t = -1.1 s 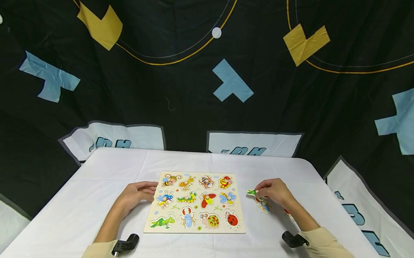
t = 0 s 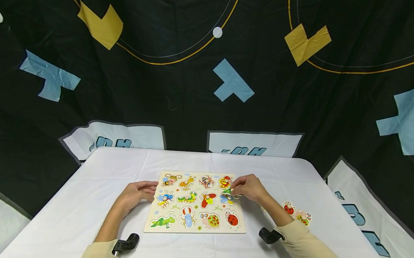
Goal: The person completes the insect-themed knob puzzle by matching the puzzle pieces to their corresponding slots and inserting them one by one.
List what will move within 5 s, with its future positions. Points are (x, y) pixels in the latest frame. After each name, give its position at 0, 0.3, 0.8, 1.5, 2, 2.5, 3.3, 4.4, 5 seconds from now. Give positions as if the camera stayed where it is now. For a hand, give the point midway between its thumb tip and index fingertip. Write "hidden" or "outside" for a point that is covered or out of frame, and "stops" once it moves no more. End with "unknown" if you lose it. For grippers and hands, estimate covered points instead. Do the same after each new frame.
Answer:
green grasshopper puzzle piece: (230, 192) (222, 194) (211, 198) (196, 203) (184, 208) (173, 215) (163, 221) stops
right hand: (226, 190) (219, 192) (208, 196) (194, 201) (182, 207) (172, 213) (161, 218) (158, 219) (158, 220)

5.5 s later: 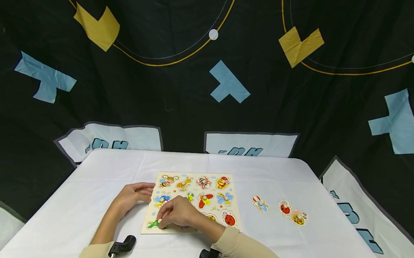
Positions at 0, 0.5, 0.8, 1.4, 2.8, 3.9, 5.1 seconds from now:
right hand: (154, 222) (155, 221) (157, 220) (173, 209) (213, 193) (240, 190) (253, 201)

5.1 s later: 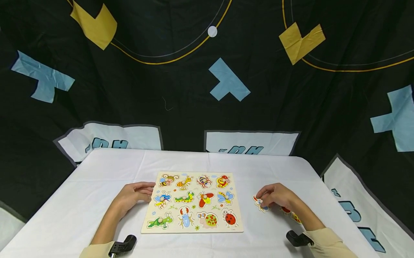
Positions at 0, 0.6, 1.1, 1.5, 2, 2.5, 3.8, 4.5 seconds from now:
blue and red stag beetle puzzle piece: (261, 203) (261, 202) (262, 203) (261, 202) (259, 199) (256, 199) (240, 196) (230, 199)
right hand: (254, 200) (254, 201) (254, 201) (254, 201) (252, 198) (248, 197) (233, 195) (223, 197)

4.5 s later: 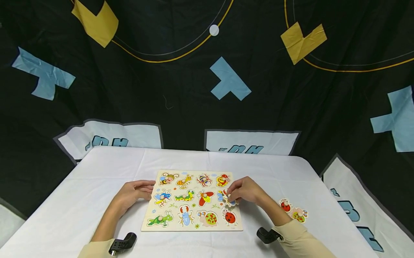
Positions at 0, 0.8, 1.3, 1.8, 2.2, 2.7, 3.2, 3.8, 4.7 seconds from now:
blue and red stag beetle puzzle piece: (230, 198) (219, 201) (211, 203) (204, 206) (197, 210) (188, 214) (186, 215) stops
right hand: (223, 196) (212, 199) (205, 201) (198, 205) (191, 208) (184, 212) (181, 213) stops

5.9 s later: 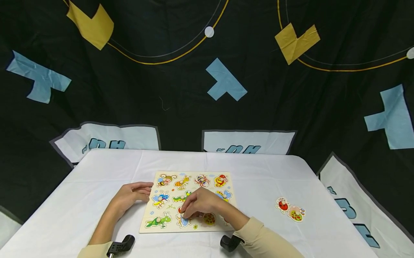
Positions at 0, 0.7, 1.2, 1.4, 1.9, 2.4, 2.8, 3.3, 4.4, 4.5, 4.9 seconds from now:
right hand: (179, 213) (194, 202) (209, 197) (214, 196) (230, 192) (244, 191) (254, 192) (268, 194) (289, 207) (290, 208) (290, 211)

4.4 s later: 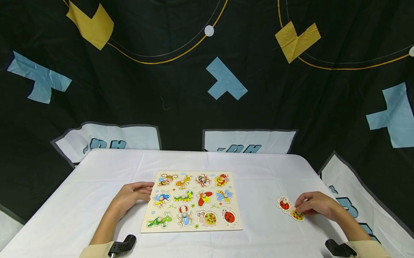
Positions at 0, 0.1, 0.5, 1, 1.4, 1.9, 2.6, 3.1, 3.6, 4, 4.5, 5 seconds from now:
yellow spotted snail puzzle piece: (298, 213) (298, 213) (298, 213) (298, 213) (298, 213) (297, 211) (288, 205) (277, 201) (264, 199) (254, 200) (243, 201) (232, 204)
right hand: (290, 207) (291, 208) (291, 211) (292, 211) (292, 212) (293, 209) (283, 202) (270, 198) (258, 197) (249, 198) (239, 198) (229, 201)

